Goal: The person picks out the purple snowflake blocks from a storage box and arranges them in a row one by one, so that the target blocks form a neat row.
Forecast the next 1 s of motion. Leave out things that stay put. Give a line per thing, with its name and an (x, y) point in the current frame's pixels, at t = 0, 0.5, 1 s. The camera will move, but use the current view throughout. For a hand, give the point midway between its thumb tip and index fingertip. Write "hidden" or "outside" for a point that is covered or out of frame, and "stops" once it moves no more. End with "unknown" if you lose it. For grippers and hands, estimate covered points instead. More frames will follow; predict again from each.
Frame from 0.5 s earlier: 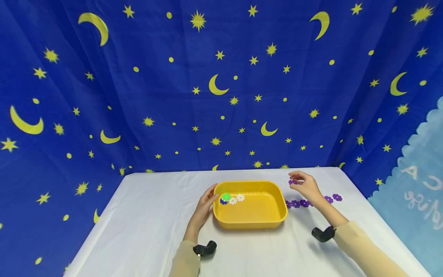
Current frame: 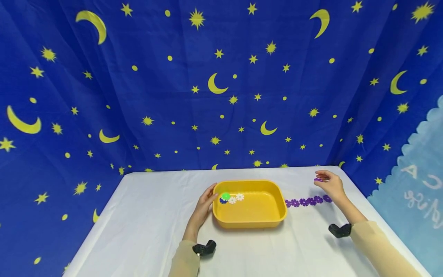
purple snowflake block: (318, 179) (331, 180) (341, 188)
right hand: (314, 177) (327, 179) (339, 186)

